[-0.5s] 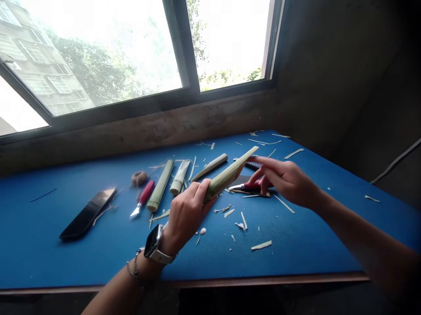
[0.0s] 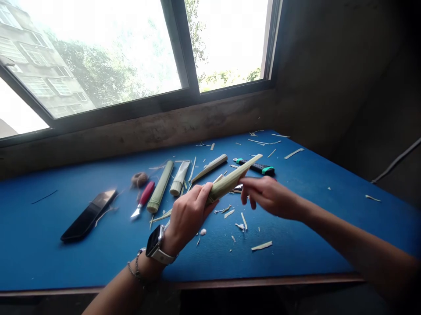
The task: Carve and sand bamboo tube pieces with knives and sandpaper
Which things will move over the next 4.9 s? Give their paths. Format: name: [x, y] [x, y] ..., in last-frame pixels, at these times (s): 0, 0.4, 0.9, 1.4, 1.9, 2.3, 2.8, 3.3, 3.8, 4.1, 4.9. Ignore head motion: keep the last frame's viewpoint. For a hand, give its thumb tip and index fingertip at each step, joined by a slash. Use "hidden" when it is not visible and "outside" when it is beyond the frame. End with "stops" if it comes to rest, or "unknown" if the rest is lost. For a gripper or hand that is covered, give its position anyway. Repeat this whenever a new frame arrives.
bamboo tube with slanted carved end: [219, 188] [213, 182] [232, 199] [229, 198] [223, 201] stops
left hand: [215, 198]/[210, 182] [216, 197]/[214, 181] [227, 213]/[225, 217] [223, 210]/[224, 209] [226, 211]/[224, 200] [226, 210]/[223, 197] stops
right hand: [250, 181]/[234, 175] [270, 154]/[273, 153] [266, 158]/[253, 168] [262, 163]/[250, 169] [253, 179]/[255, 178] [252, 178]/[254, 178] [255, 175]/[253, 177] [258, 172]/[252, 176] [255, 175]/[252, 175] [258, 174]/[253, 176] [256, 177]/[252, 176]

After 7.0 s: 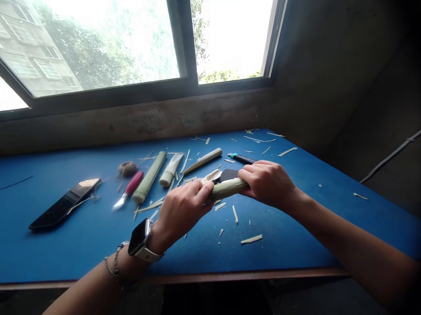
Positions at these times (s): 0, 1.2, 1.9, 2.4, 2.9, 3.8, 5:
bamboo tube with slanted carved end: [218, 190] [207, 182] [216, 186] [221, 188] [218, 192] [197, 164] [211, 169]
left hand: [211, 199]/[211, 185] [206, 193]/[203, 178] [212, 198]/[210, 180] [214, 204]/[213, 189] [212, 202]/[211, 206] [179, 113]/[189, 120] [224, 179]/[218, 174]
right hand: [234, 183]/[246, 183] [260, 155]/[260, 158] [252, 169]/[250, 174] [267, 172]/[244, 169] [266, 169]/[241, 172] [229, 196]/[219, 185] [240, 166]/[230, 165]

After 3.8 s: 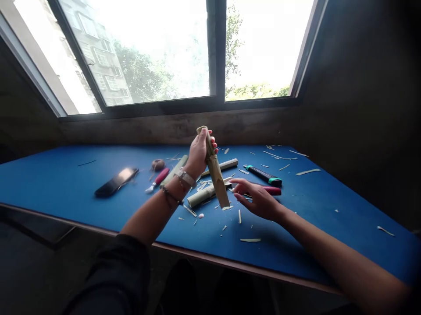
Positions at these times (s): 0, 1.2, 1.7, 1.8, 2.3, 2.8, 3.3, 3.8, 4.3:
bamboo tube with slanted carved end: [214, 167] [225, 173] [257, 177] [253, 176] [246, 174] [250, 174] [260, 167] [259, 168] [263, 170]
left hand: [207, 128]/[213, 133] [234, 182]/[230, 179] [247, 196]/[245, 198] [242, 191]/[237, 198] [228, 184]/[228, 190] [235, 187]/[235, 193] [231, 176]/[227, 186] [234, 180]/[234, 187] [237, 186]/[231, 192]
right hand: [236, 197]/[230, 187] [248, 173]/[241, 172] [269, 155]/[263, 159] [267, 156]/[261, 160] [257, 162]/[256, 165] [263, 159]/[265, 163] [285, 153]/[285, 159] [281, 154]/[280, 158] [285, 153]/[282, 157]

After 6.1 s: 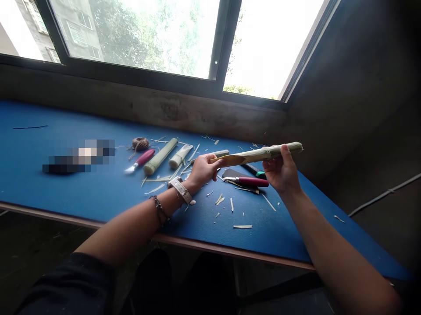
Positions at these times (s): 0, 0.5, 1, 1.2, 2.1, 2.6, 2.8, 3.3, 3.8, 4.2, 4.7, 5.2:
bamboo tube with slanted carved end: [259, 155] [252, 152] [231, 153] [216, 161] [231, 159] [228, 163] [210, 162] [201, 172] [205, 172] [206, 171] [204, 170] [207, 167]
red-handled carving knife: [247, 181] [247, 181] [247, 181] [247, 181] [247, 181] [250, 178] [250, 178] [246, 158] [243, 161] [273, 153] [278, 151] [279, 151]
left hand: [228, 159]/[221, 166] [211, 150]/[220, 145] [201, 137]/[207, 140] [200, 129]/[209, 138] [236, 133]/[240, 137] [245, 162]/[234, 152] [226, 162]/[223, 151] [219, 172]/[218, 165] [220, 177]/[219, 169] [222, 175]/[220, 167] [217, 174]/[215, 167] [217, 172]/[219, 165]
right hand: [283, 144]/[279, 147] [279, 147]/[278, 150] [250, 167]/[249, 162] [231, 190]/[224, 181] [227, 190]/[219, 186] [241, 184]/[238, 177] [243, 186]/[240, 180] [241, 168]/[235, 162] [239, 171]/[233, 165] [260, 158]/[255, 151] [265, 155]/[261, 147] [264, 155]/[259, 147]

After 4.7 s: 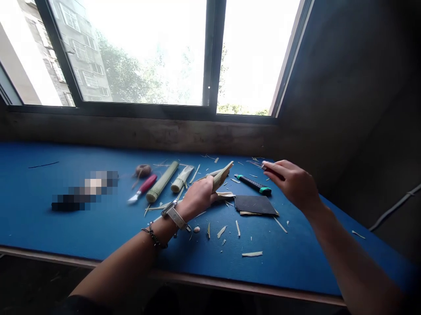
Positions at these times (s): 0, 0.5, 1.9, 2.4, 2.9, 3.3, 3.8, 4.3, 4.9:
bamboo tube with slanted carved end: [206, 192] [208, 189] [210, 185] [211, 185] [186, 155] [213, 185] [214, 188] [217, 193] [214, 191]
red-handled carving knife: [273, 171] [274, 170] [247, 185] [245, 188] [246, 189] [250, 188] stops
dark folded sandpaper sheet: [255, 205] [255, 205] [255, 205] [255, 205] [255, 205] [246, 204] [267, 156] [265, 165] [247, 173]
left hand: [219, 196]/[217, 189] [219, 194]/[220, 186] [218, 180]/[216, 178] [218, 179]/[216, 178] [199, 154]/[195, 155] [228, 187]/[223, 182] [229, 188]/[225, 187] [231, 193]/[227, 191] [227, 191]/[223, 189]
right hand: [263, 173]/[258, 164] [262, 173]/[257, 165] [245, 186]/[238, 179] [241, 189]/[234, 183] [245, 190]/[241, 186] [250, 217]/[240, 206] [279, 154]/[272, 153] [263, 163]/[264, 152] [244, 179]/[230, 173]

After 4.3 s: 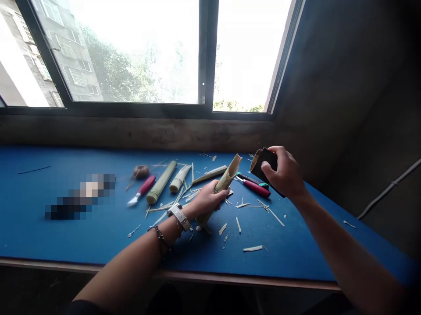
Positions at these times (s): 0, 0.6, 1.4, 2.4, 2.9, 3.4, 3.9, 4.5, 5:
bamboo tube with slanted carved end: [218, 192] [215, 191] [211, 189] [209, 185] [207, 180] [211, 181] [212, 184] [212, 189] [213, 192]
dark folded sandpaper sheet: [265, 165] [248, 173] [255, 163] [243, 172] [257, 161] [247, 169] [249, 163] [252, 167] [256, 163]
left hand: [232, 192]/[227, 190] [228, 190]/[223, 188] [222, 195]/[220, 190] [213, 189]/[212, 182] [212, 184]/[209, 180] [212, 184]/[211, 178] [222, 190]/[220, 184] [227, 195]/[222, 192] [225, 197]/[222, 196]
right hand: [262, 162]/[262, 152] [243, 178]/[230, 173] [241, 179]/[230, 174] [242, 179]/[234, 175] [260, 169]/[249, 159] [243, 177]/[227, 171] [245, 175]/[229, 168] [248, 176]/[234, 167] [259, 172]/[243, 160]

